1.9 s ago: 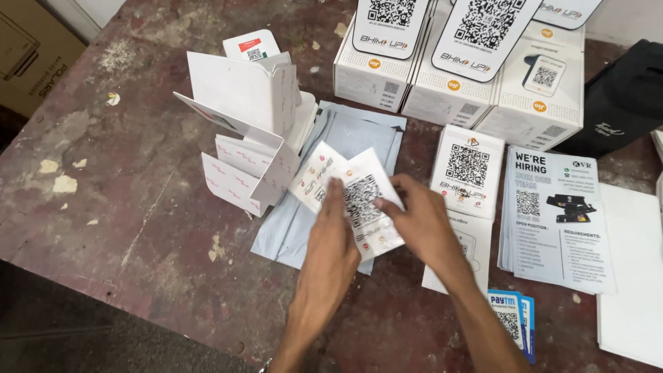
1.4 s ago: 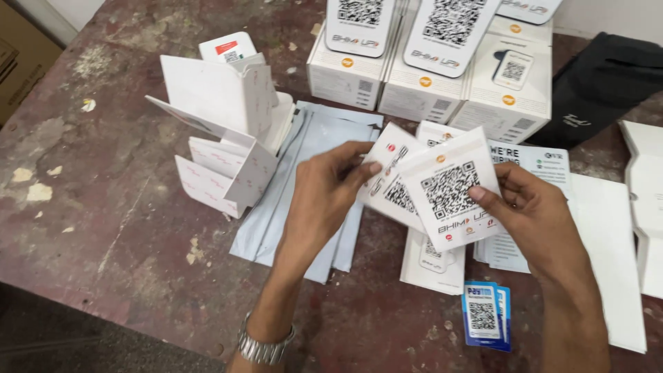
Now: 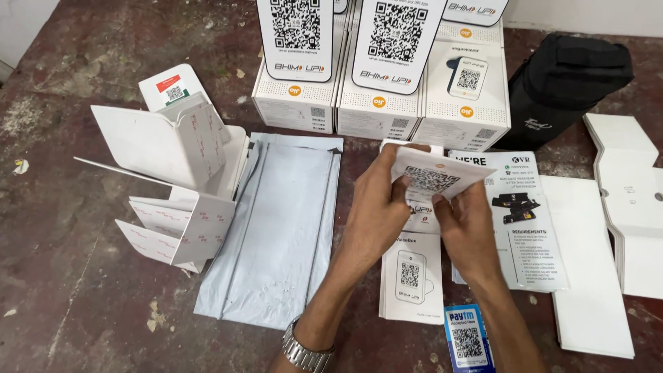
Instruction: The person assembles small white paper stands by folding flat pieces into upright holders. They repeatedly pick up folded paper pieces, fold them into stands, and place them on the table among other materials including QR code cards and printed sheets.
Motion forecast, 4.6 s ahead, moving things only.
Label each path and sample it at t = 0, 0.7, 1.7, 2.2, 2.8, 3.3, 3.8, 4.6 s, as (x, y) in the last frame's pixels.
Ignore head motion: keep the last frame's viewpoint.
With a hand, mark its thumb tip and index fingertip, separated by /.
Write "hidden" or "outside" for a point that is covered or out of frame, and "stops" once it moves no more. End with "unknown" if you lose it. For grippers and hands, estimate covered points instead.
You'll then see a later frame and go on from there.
BHIM UPI QR code cards: (433, 178) (419, 186) (410, 182) (412, 182) (399, 193) stops
left hand: (403, 180)/(411, 147) (397, 184)/(383, 158) (381, 222)/(378, 175) (369, 223)/(379, 170) (380, 221)/(377, 160) (354, 187)/(322, 147) (292, 191)/(262, 156) (257, 178)/(252, 164)
right hand: (434, 198)/(446, 162) (435, 206)/(457, 175) (436, 207)/(451, 175) (437, 208)/(448, 178) (439, 200)/(456, 172) (388, 215)/(419, 160) (321, 242)/(332, 203) (312, 232)/(331, 193)

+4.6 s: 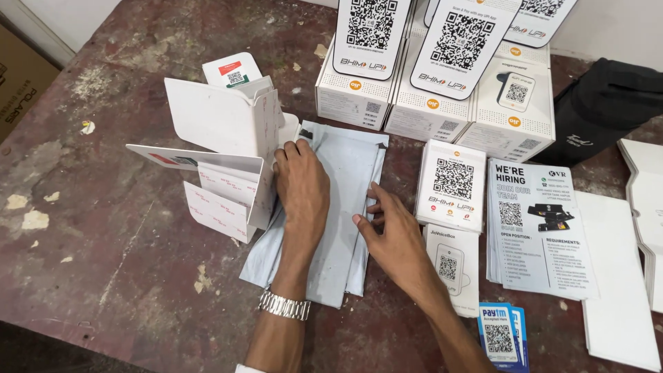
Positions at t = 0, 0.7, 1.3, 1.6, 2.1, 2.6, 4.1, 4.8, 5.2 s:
folded pale blue mailer bag: (331, 212) (379, 192) (437, 228) (460, 215) (449, 215) (475, 204) (414, 224) (378, 210) (359, 218)
pale blue mailer bag with black strip: (262, 249) (262, 249) (262, 249) (262, 249) (262, 249) (319, 208) (315, 197) (313, 191) (311, 180)
left hand: (306, 163)/(303, 149) (373, 127)/(341, 112) (397, 148)/(385, 161) (418, 180)/(425, 134) (422, 170)/(421, 153) (383, 190)/(362, 166) (351, 170)/(339, 173) (326, 162)/(318, 167) (321, 158)/(314, 164)
right hand: (355, 218)/(375, 185) (424, 186)/(416, 176) (474, 211)/(462, 193) (493, 209)/(480, 190) (465, 224)/(456, 189) (485, 218)/(490, 189) (425, 222)/(461, 182) (330, 245)/(352, 196) (313, 294)/(328, 217)

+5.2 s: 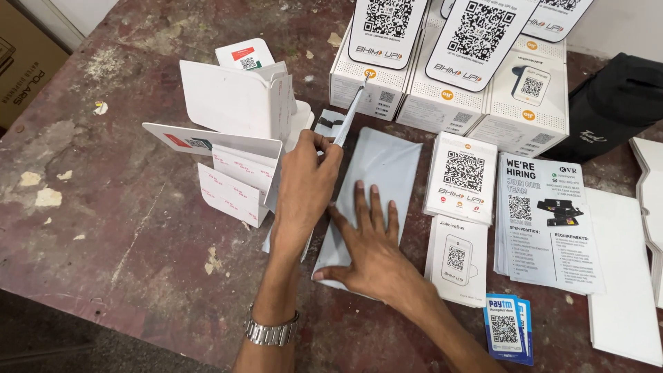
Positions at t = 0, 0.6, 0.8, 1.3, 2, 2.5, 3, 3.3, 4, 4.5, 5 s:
folded pale blue mailer bag: (368, 207) (386, 202) stops
pale blue mailer bag with black strip: (323, 166) (324, 180) (371, 196) (454, 200) (516, 198) (455, 198) (482, 155) (458, 220) (443, 181) (416, 220) (387, 211)
left hand: (334, 144)/(327, 151) (348, 155)/(338, 157) (399, 187)/(397, 177) (420, 165)/(401, 157) (476, 198)/(470, 163) (415, 170)/(400, 171) (420, 167)/(404, 158) (377, 171)/(386, 169) (413, 178)/(410, 163) (378, 179)/(369, 151) (366, 194)/(359, 159)
right hand: (319, 281)/(337, 206) (367, 208)/(364, 183) (422, 194)/(387, 180) (493, 206)/(465, 190) (487, 214)/(499, 187) (481, 211)/(483, 184) (480, 207)/(484, 177) (492, 206)/(496, 207) (498, 204)/(496, 166) (417, 264)/(446, 221) (387, 245)/(423, 213)

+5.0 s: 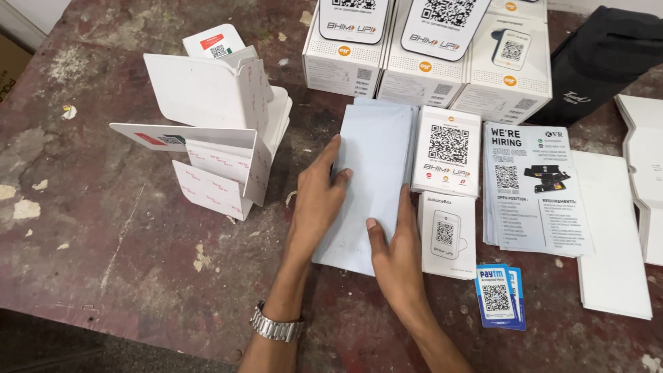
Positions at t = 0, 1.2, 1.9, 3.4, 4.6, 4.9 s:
stack of hiring flyers: (536, 186) (536, 186) (536, 191) (537, 190) (550, 195) (550, 195)
blue Paytm QR cards: (499, 295) (499, 295) (499, 295) (499, 295) (530, 290) (532, 289)
left hand: (346, 172)/(336, 136) (351, 171)/(348, 138) (525, 228)/(496, 205) (496, 251)/(484, 193) (509, 313)/(492, 274) (508, 325)/(490, 270)
right hand: (370, 221)/(404, 185) (354, 258)/(370, 203) (578, 231)/(594, 206) (539, 267)/(554, 221) (512, 327)/(518, 263) (518, 320)/(532, 271)

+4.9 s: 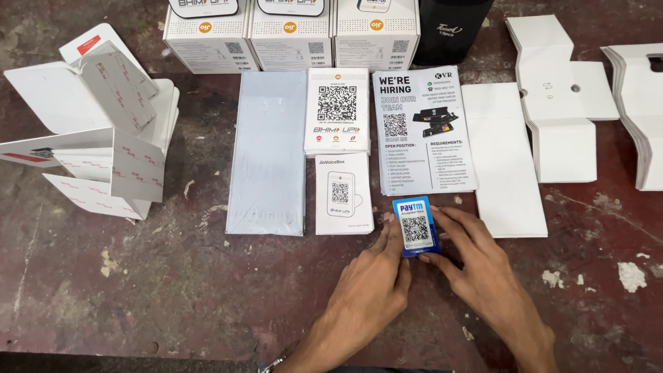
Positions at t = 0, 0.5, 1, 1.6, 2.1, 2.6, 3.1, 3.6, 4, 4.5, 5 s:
stack of hiring flyers: (422, 130) (422, 130) (422, 130) (431, 122) (429, 125) (424, 126) (419, 128) (425, 124) (404, 123) (403, 128) (403, 128)
blue Paytm QR cards: (415, 226) (411, 226) (411, 196) stops
left hand: (401, 265)/(387, 216) (402, 268)/(390, 216) (408, 219)/(390, 168) (402, 128)/(374, 82) (395, 117)/(373, 79) (443, 190)/(450, 129) (447, 197)/(449, 156) (459, 181)/(465, 142) (318, 96)/(324, 75) (167, 31)/(159, 1) (388, 26)/outside
right hand: (425, 258)/(435, 209) (425, 263)/(429, 222) (471, 187)/(474, 155) (480, 101)/(481, 51) (475, 100)/(473, 49) (464, 93)/(454, 52) (469, 89)/(452, 54) (490, 83)/(480, 42) (391, 80)/(370, 63) (193, 159)/(187, 129) (250, 140)/(240, 128)

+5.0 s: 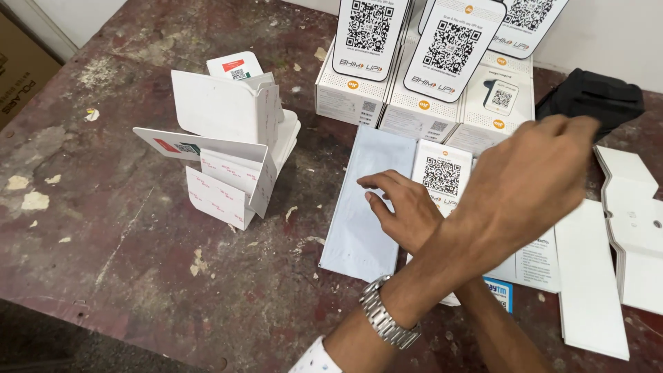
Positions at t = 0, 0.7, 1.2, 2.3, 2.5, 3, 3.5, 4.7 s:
white folded QR stand: (212, 152) (195, 150) (294, 145) (381, 179) (385, 182) (400, 166) stops
nested white folded QR stands: (223, 107) (223, 107) (223, 107) (202, 126) (208, 128) (276, 89) (487, 103) (525, 116)
left hand: (567, 158)/(579, 133) (300, 114)/(301, 91) (249, 134)/(251, 133) (276, 148)/(253, 129) (281, 138)/(271, 134) (306, 130)/(298, 122) (492, 186)/(471, 162) (502, 142)/(501, 129)
right hand: (370, 196)/(363, 183) (256, 191)/(246, 154) (327, 184)/(328, 167) (415, 213)/(421, 203) (415, 214)/(428, 187) (443, 198)/(435, 174) (521, 183)/(519, 160) (567, 199)/(571, 194)

